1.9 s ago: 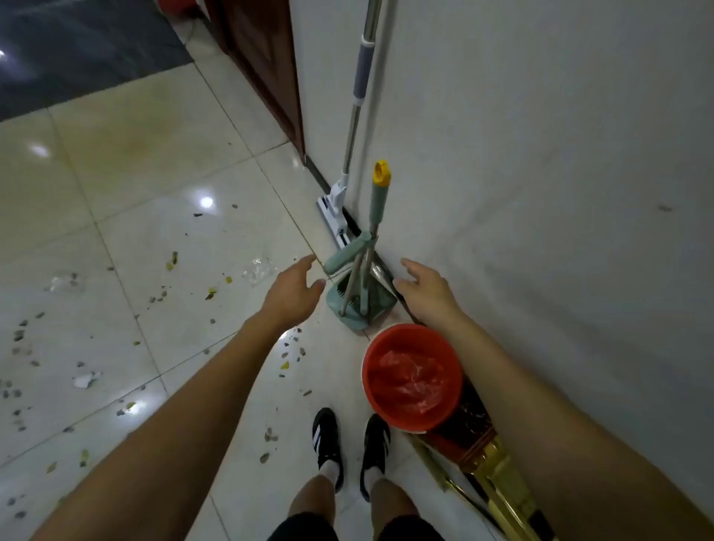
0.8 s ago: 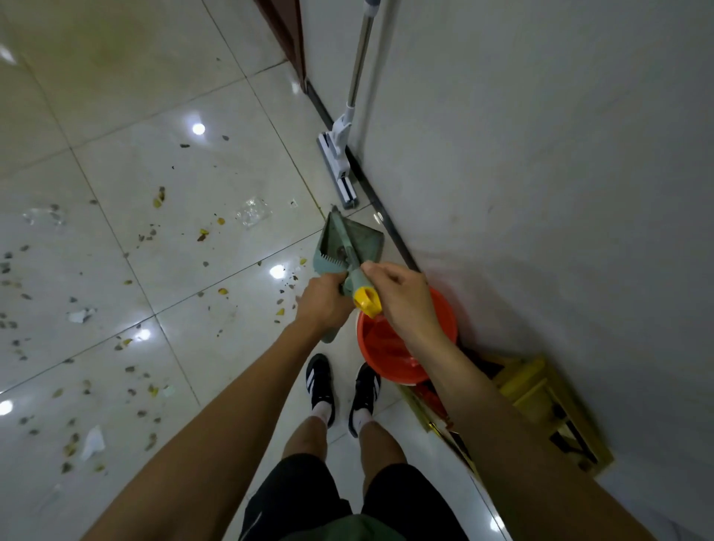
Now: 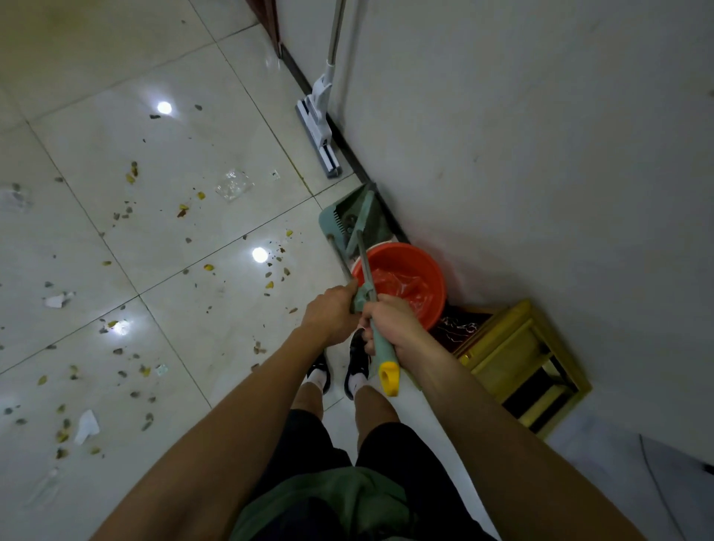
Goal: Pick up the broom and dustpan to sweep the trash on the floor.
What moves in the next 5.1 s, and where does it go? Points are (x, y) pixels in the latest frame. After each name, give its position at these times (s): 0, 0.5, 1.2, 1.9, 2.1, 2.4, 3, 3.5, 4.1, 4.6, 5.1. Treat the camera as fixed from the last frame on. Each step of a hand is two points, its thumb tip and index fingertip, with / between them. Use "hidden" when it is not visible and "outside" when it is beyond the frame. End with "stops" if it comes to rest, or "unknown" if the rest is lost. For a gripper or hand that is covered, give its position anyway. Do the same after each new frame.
green broom with yellow-tipped handle: (367, 271) (372, 277) (397, 280) (341, 353) (285, 409) outside outside outside outside outside outside
green long-handled dustpan: (349, 226) (351, 229) (340, 265) (279, 446) (226, 527) outside outside outside outside outside outside
elongated white paper scrap: (86, 426) (86, 426) (86, 426) (86, 426) (86, 426) (86, 426) (86, 426) (86, 426) (86, 426) (86, 426) outside
left hand: (362, 312)/(361, 295) (352, 315)/(355, 293) (323, 319)/(325, 311) (264, 498)/(270, 485) outside outside outside outside outside outside outside
right hand: (366, 319)/(360, 309) (388, 339)/(378, 322) (420, 350)/(416, 347) (380, 395)/(382, 391) (329, 446)/(334, 433) outside outside outside outside outside outside

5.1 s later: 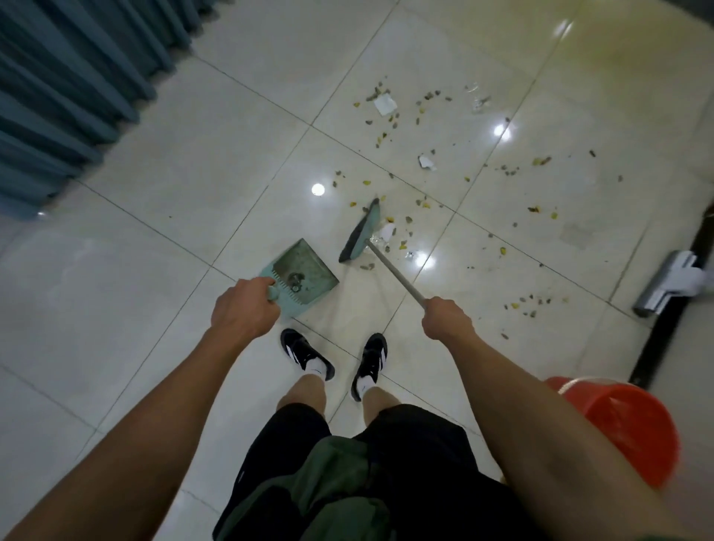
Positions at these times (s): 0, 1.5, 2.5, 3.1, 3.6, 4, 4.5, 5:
green broom with yellow-tipped handle: (394, 270) (283, 144) (416, 221) (371, 115) (310, 22) (325, 36) (360, 114) (387, 167)
green long-handled dustpan: (297, 279) (213, 135) (339, 179) (293, 88) outside outside (284, 19) (331, 85)
elongated white paper scrap: (386, 233) (387, 211) (387, 211) (387, 211) (387, 211) (387, 211) (387, 211) hidden
square white paper scrap: (385, 104) (385, 104) (385, 104) (385, 104) (385, 104) outside (394, 47) (424, 151)
left hand: (264, 303)/(272, 289) (182, 158)/(183, 157) (310, 172)/(314, 169) (257, 83)/(257, 86) outside/(223, 2) outside (259, 39)/(269, 38) (295, 73)/(312, 76)
right hand: (433, 315)/(430, 308) (309, 185)/(314, 187) (426, 273)/(427, 274) (387, 177)/(389, 171) (321, 64)/(325, 69) (329, 77)/(334, 83) (353, 163)/(353, 167) (374, 218)/(377, 220)

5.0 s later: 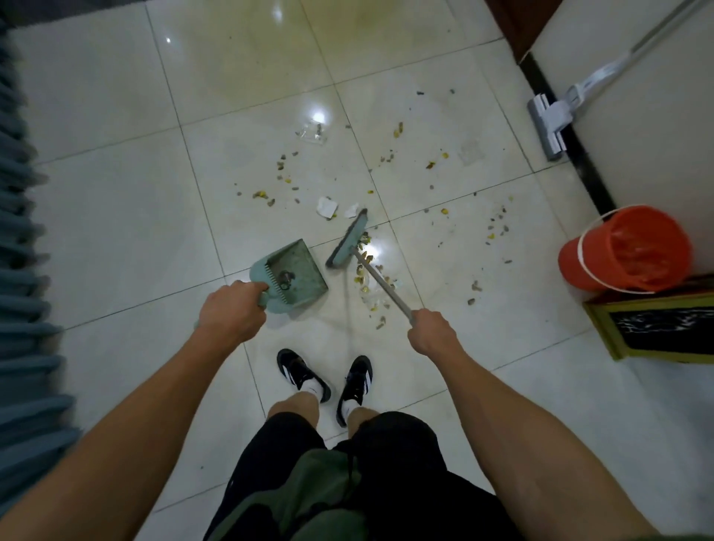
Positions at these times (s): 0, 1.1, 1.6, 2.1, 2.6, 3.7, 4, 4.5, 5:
green broom with yellow-tipped handle: (380, 281) (192, 172) (217, 148) (290, 183) (315, 203) (242, 78) (266, 83) (295, 136) (293, 145)
green long-handled dustpan: (288, 278) (105, 192) (135, 156) (177, 156) (207, 172) (169, 79) (186, 64) (202, 78) (205, 98)
left hand: (257, 302)/(265, 287) (83, 217)/(89, 207) (108, 172)/(115, 165) (149, 164)/(161, 162) (176, 166)/(189, 169) (131, 80)/(137, 83) (154, 61)/(162, 65) (168, 68)/(177, 72) (179, 79)/(187, 80)
right hand: (421, 328)/(417, 323) (242, 205)/(241, 204) (254, 178)/(257, 179) (315, 220)/(321, 219) (327, 247)/(332, 246) (267, 117)/(272, 116) (290, 115)/(292, 116) (301, 172)/(308, 174) (290, 184)/(297, 187)

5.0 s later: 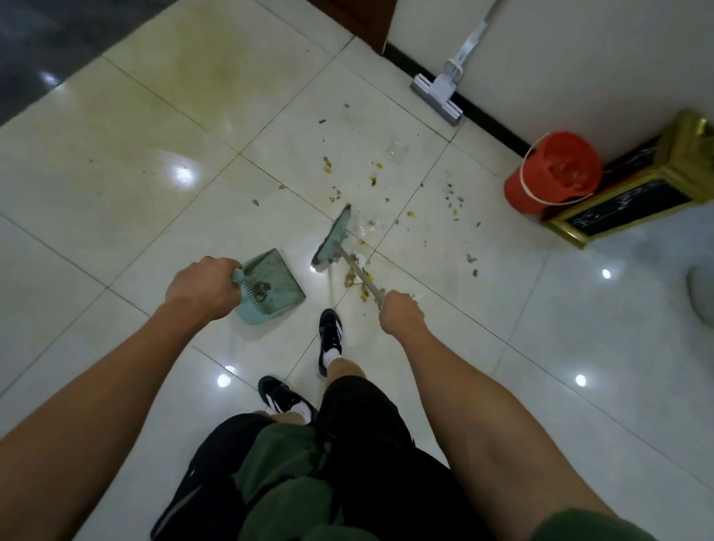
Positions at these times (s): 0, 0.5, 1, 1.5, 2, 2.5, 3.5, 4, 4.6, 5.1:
green broom with yellow-tipped handle: (359, 272) (309, 213) (297, 174) (353, 204) (357, 233) (328, 166) (377, 164) (361, 141) (344, 58) (347, 25)
green long-handled dustpan: (267, 288) (249, 244) (251, 185) (281, 184) (273, 206) (261, 166) (315, 100) (299, 78) (284, 9) outside
left hand: (231, 287)/(236, 282) (210, 250)/(210, 252) (210, 196)/(211, 197) (245, 178)/(247, 178) (235, 199)/(238, 199) (226, 161)/(227, 162) (288, 86)/(289, 82) (274, 56)/(279, 59) outside/(245, 0) outside
right hand: (389, 311)/(390, 307) (349, 256)/(347, 253) (328, 206)/(329, 206) (376, 241)/(379, 241) (374, 273)/(375, 271) (351, 210)/(350, 210) (398, 204)/(397, 207) (369, 185)/(371, 186) (357, 97)/(358, 102) (358, 54)/(360, 59)

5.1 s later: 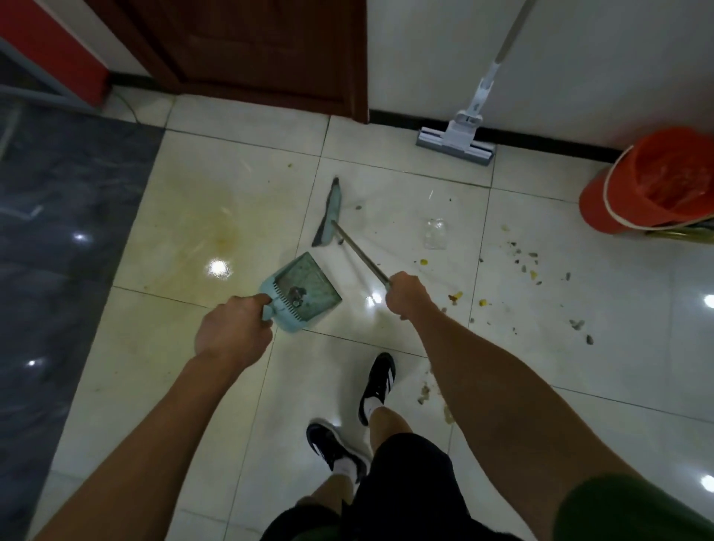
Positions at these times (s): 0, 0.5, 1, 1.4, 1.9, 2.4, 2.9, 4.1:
green broom with yellow-tipped handle: (361, 254) (408, 302) (448, 415) (456, 418) (444, 296) (477, 220) (514, 290) (550, 366)
green long-handled dustpan: (301, 292) (317, 312) (344, 368) (352, 391) (376, 310) (425, 219) (487, 248) (513, 285)
left hand: (264, 319)/(266, 315) (277, 311)/(279, 309) (305, 353)/(311, 352) (320, 369)/(323, 369) (314, 304)/(314, 308) (374, 228)/(378, 226) (444, 236)/(448, 236) (511, 247)/(513, 243)
right hand: (393, 293)/(395, 287) (441, 354)/(443, 350) (466, 487)/(469, 477) (467, 515)/(469, 495) (453, 375)/(451, 361) (479, 276)/(477, 267) (520, 364)/(514, 347) (533, 467)/(534, 437)

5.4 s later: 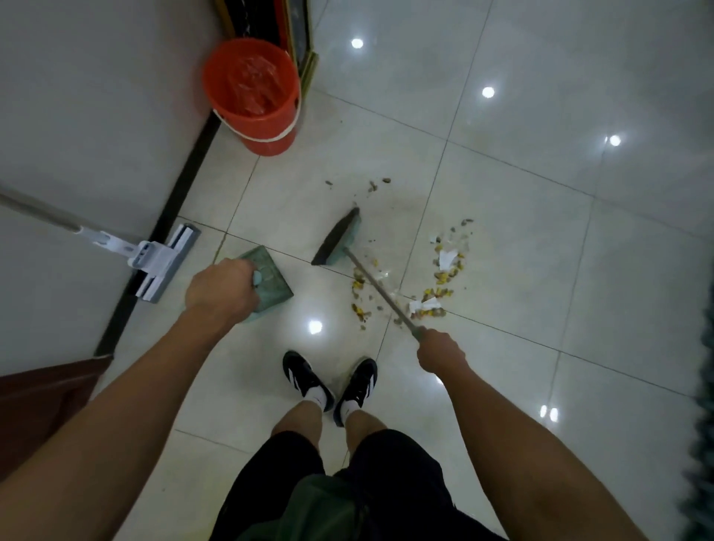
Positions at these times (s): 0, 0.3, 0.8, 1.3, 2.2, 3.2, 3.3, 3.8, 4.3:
green broom with yellow-tipped handle: (378, 289) (410, 308) (409, 277) (321, 174) (351, 227) (394, 329) (393, 310) (375, 175) (336, 81)
green long-handled dustpan: (263, 281) (309, 294) (322, 271) (266, 178) (275, 187) (316, 268) (315, 255) (302, 139) (290, 89)
left hand: (243, 289)/(243, 282) (290, 299)/(286, 287) (294, 265)/(296, 257) (231, 178)/(236, 177) (244, 201)/(241, 202) (289, 244)/(293, 245) (289, 232)/(291, 233) (273, 125)/(271, 129) (255, 79)/(248, 82)
right hand: (428, 345)/(419, 333) (448, 366)/(445, 359) (435, 330)/(437, 337) (347, 233)/(350, 240) (361, 285)/(363, 280) (394, 401)/(391, 395) (392, 389)/(389, 380) (376, 224)/(376, 229) (339, 129)/(339, 129)

